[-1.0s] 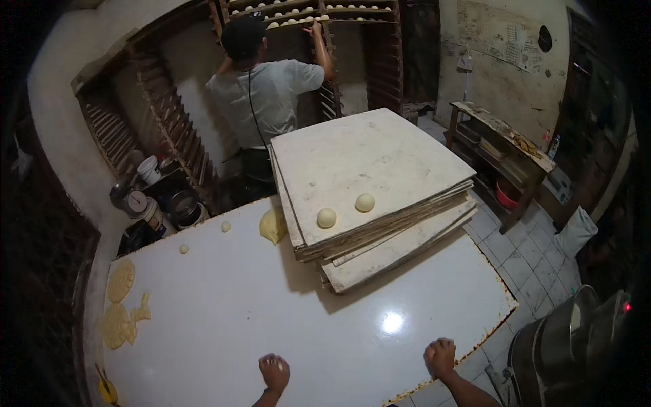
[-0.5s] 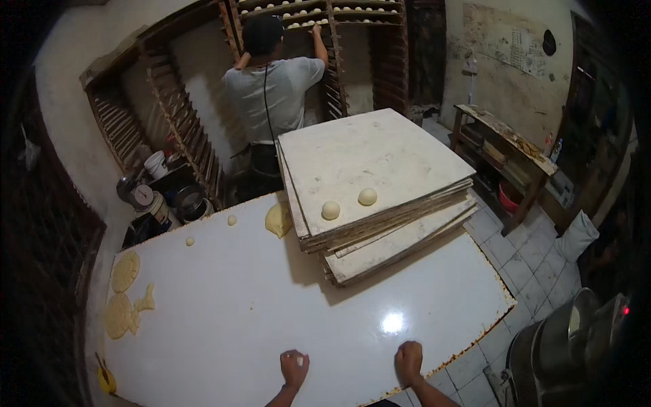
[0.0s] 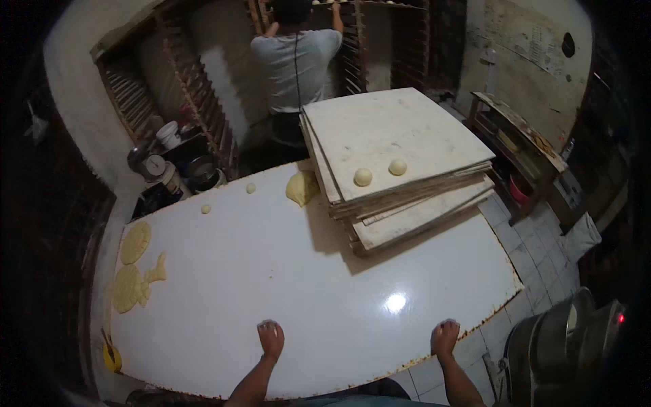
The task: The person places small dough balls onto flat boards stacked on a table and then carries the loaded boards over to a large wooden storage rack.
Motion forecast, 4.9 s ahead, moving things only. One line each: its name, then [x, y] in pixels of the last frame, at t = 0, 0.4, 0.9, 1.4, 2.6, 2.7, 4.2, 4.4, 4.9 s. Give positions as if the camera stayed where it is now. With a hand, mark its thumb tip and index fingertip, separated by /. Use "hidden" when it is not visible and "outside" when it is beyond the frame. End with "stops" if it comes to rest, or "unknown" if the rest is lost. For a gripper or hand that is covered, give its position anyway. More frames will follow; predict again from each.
small round dough ball: [269, 328] [278, 318] [275, 354] [274, 335] hidden hidden [428, 159] stops
small round dough ball: [445, 331] [437, 322] [451, 297] [445, 297] [453, 156] stops
pale dough portion: hidden hidden hidden hidden hidden hidden [254, 371] [283, 361] [422, 346]
pale dough portion: hidden hidden hidden hidden hidden hidden hidden [277, 371] [340, 365]
left hand: [279, 326]/[277, 327] [282, 315]/[282, 316] [279, 346]/[279, 346] [278, 330]/[275, 332] [434, 170]/[427, 154] [432, 175]/[424, 158] [260, 371]/[259, 363] [283, 370]/[281, 352] [348, 363]/[346, 356]
right hand: [442, 326]/[441, 327] [432, 319]/[435, 317] [446, 299]/[447, 295] [435, 304]/[437, 304] [470, 264]/[466, 263] [462, 277]/[459, 278] [227, 355]/[235, 356] [278, 358]/[282, 353] [422, 347]/[424, 340]

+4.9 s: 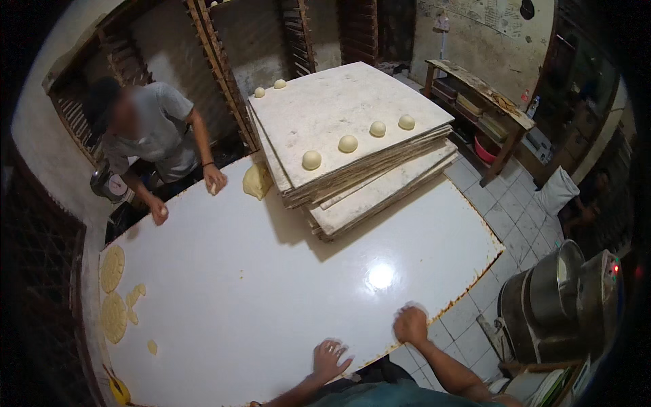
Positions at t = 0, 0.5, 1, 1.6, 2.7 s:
pale dough portion: [409, 322] [437, 292] [408, 317] [406, 308] [437, 110]
pale dough portion: [330, 355] [282, 319] [301, 334] [286, 318] [422, 118]
left hand: [336, 352]/[333, 345] [300, 318]/[297, 319] [301, 325]/[299, 327] [284, 313]/[284, 314] [427, 124]/[424, 113]
right hand: [408, 323]/[410, 315] [423, 297]/[426, 293] [407, 311]/[408, 310] [403, 304]/[406, 301] [492, 136]/[489, 133]

